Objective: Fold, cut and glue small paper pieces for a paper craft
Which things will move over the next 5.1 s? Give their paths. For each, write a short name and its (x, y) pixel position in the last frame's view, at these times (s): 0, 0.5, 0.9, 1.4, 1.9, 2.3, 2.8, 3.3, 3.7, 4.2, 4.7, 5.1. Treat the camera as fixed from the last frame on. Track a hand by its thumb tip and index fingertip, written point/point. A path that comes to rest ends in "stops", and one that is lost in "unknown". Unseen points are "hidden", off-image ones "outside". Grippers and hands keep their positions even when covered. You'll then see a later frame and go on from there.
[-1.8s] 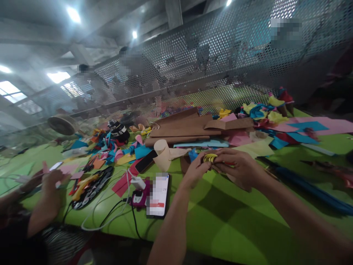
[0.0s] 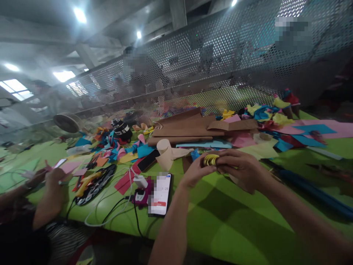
small brown paper roll: (204, 161) (203, 159) (203, 159) (205, 159) (208, 167) stops
left hand: (221, 168)/(218, 158) (214, 160)/(213, 155) (217, 162)/(216, 156) (218, 164)/(218, 154) (213, 158)/(218, 156) (210, 156)/(219, 156) stops
right hand: (219, 164)/(213, 167) (218, 163)/(211, 163) (221, 159)/(218, 156) (220, 161)/(217, 163) stops

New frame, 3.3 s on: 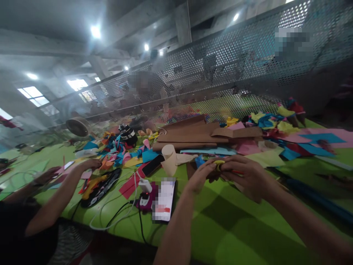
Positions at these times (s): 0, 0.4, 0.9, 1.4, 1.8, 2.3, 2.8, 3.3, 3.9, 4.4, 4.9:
right hand: (223, 171)/(220, 172) (223, 170)/(220, 172) (222, 169)/(218, 172) (224, 169)/(220, 171) (224, 169)/(220, 171) (223, 170)/(219, 172) (218, 171)/(215, 172) (219, 170)/(217, 172) (225, 163)/(225, 162) (224, 164)/(224, 164) (220, 170)/(218, 173)

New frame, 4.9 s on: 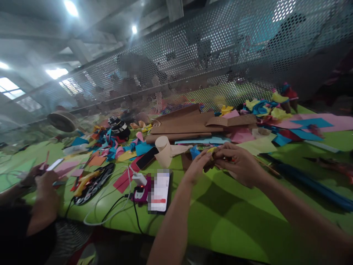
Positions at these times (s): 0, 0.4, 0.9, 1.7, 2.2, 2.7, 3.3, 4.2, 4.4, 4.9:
left hand: (213, 152)/(217, 151) (214, 154)/(218, 152) (215, 154)/(218, 153) (216, 153)/(217, 158) (216, 155)/(216, 159) (213, 154)/(213, 152) (214, 154)/(216, 156) stops

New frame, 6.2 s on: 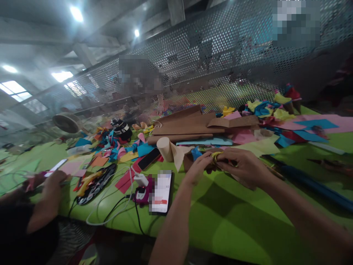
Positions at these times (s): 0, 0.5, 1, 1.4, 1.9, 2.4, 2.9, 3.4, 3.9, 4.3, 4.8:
small brown paper roll: (211, 165) (211, 164) (210, 158) (210, 158) (209, 158) (211, 159) (188, 150) (175, 150) (190, 148) (200, 153) (204, 156)
small yellow paper piece: (216, 157) (217, 158) (222, 158) (217, 173) stops
brown paper scrap: (188, 161) (188, 161) (188, 161) (188, 161) (188, 161) (188, 161) (188, 161) (189, 162) (195, 158) (209, 165) (215, 163)
left hand: (215, 157)/(218, 159) (213, 158)/(214, 154) (223, 167)/(218, 159) (224, 166)/(218, 157) (227, 169)/(219, 158) (227, 169)/(218, 158) (197, 152)/(193, 149) (181, 147)/(177, 146) (200, 149)/(195, 141) (214, 156)/(208, 153) (215, 162)/(213, 158)
right hand: (218, 162)/(218, 166) (220, 156)/(219, 152) (223, 156)/(223, 157) (224, 152)/(220, 150) (220, 163)/(210, 162) (219, 165)/(209, 163) (221, 153)/(216, 152) (193, 152)/(188, 148) (208, 146)/(204, 145) (214, 148)/(214, 145) (214, 152)/(213, 150)

